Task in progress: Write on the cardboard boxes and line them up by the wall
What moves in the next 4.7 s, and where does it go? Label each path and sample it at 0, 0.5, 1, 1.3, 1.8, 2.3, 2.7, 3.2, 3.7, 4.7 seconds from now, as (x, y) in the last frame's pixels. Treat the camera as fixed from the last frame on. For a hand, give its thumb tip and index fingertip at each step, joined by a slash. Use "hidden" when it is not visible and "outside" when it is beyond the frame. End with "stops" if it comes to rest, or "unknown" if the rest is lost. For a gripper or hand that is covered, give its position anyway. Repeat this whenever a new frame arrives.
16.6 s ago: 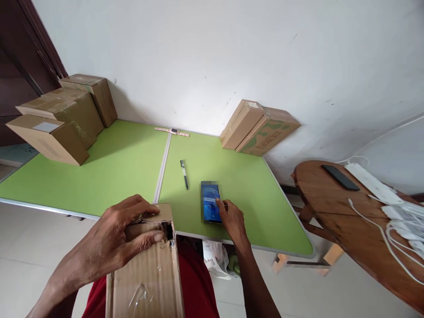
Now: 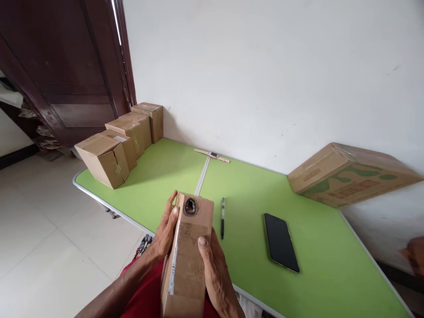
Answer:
black and clear pen: (223, 218) (223, 218) (223, 218) (223, 218) (222, 215) (275, 228) (246, 238) (246, 237) (261, 221) (232, 199)
narrow cardboard box with round hole and white label: (187, 254) (194, 252) (198, 248) (194, 249) (188, 251) (191, 257) (193, 260) (190, 259) (192, 257) (194, 253)
left hand: (177, 206)/(181, 195) (201, 214)/(199, 197) (204, 210)/(207, 200) (201, 209)/(202, 201) (194, 221)/(193, 197) (198, 236)/(198, 196) (202, 241)/(203, 198) (203, 238)/(203, 197) (202, 238)/(201, 197) (204, 229)/(201, 196)
right hand: (203, 233)/(198, 213) (214, 225)/(210, 212) (208, 212)/(216, 203) (204, 210)/(212, 201) (220, 218)/(228, 225) (243, 211)/(239, 212) (210, 221)/(212, 217) (212, 222)/(212, 223) (225, 209)/(226, 215) (252, 223)/(266, 228)

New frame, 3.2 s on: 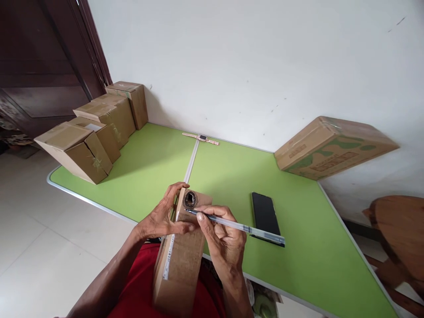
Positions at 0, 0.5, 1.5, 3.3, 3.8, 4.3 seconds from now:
smartphone in clear case: (266, 216) (266, 216) (266, 216) (200, 224) (253, 210) hidden
black and clear pen: (235, 226) (250, 208) (220, 188) stops
right hand: (200, 213)/(200, 213) (213, 198)/(215, 202) (241, 203)/(254, 207) (228, 222)/(186, 222) (279, 214)/(247, 209) unknown

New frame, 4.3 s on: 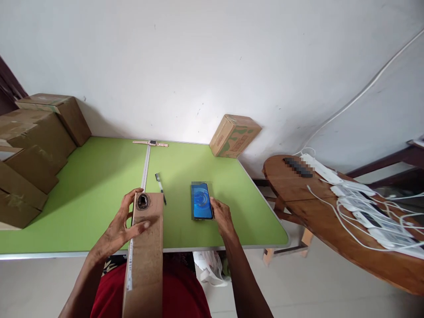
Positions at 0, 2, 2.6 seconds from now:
narrow cardboard box with round hole and white label: (144, 254) outside outside
left hand: (148, 219)/(141, 191) outside outside

